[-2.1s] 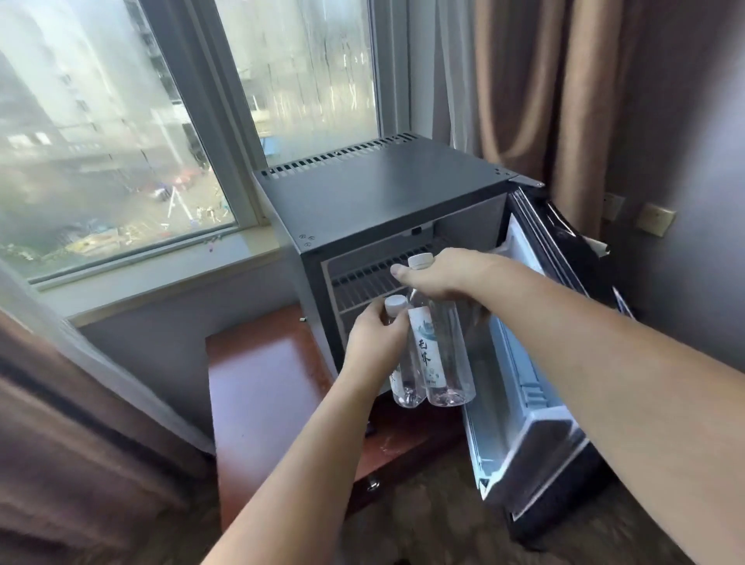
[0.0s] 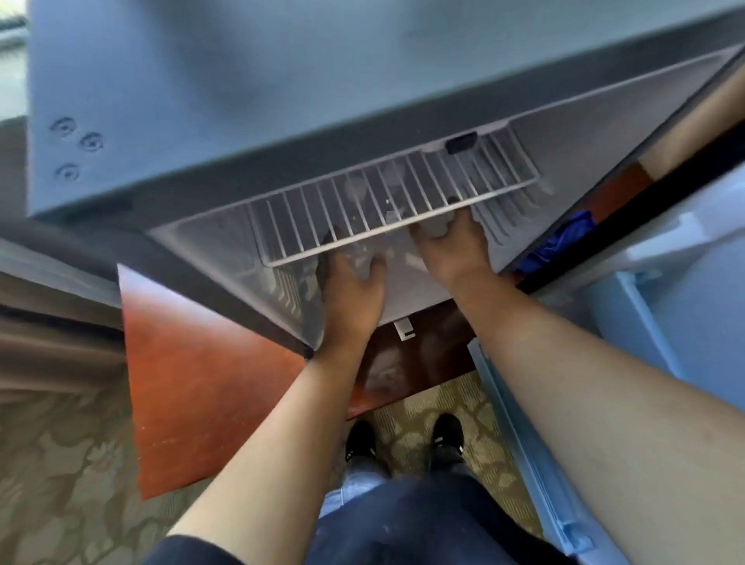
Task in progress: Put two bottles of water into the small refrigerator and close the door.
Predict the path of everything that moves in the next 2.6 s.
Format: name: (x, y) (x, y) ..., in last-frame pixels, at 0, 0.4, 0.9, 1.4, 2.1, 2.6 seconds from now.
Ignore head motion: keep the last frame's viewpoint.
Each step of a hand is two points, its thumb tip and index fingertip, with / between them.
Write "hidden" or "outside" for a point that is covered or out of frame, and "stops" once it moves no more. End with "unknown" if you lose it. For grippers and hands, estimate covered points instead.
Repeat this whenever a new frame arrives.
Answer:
black mini fridge door: (652, 338) (652, 338) outside outside (533, 527) (471, 505)
left hand: (377, 256)/(339, 233) (415, 333)/(387, 301) outside unknown
right hand: (412, 222)/(444, 203) (476, 311)/(495, 266) unknown

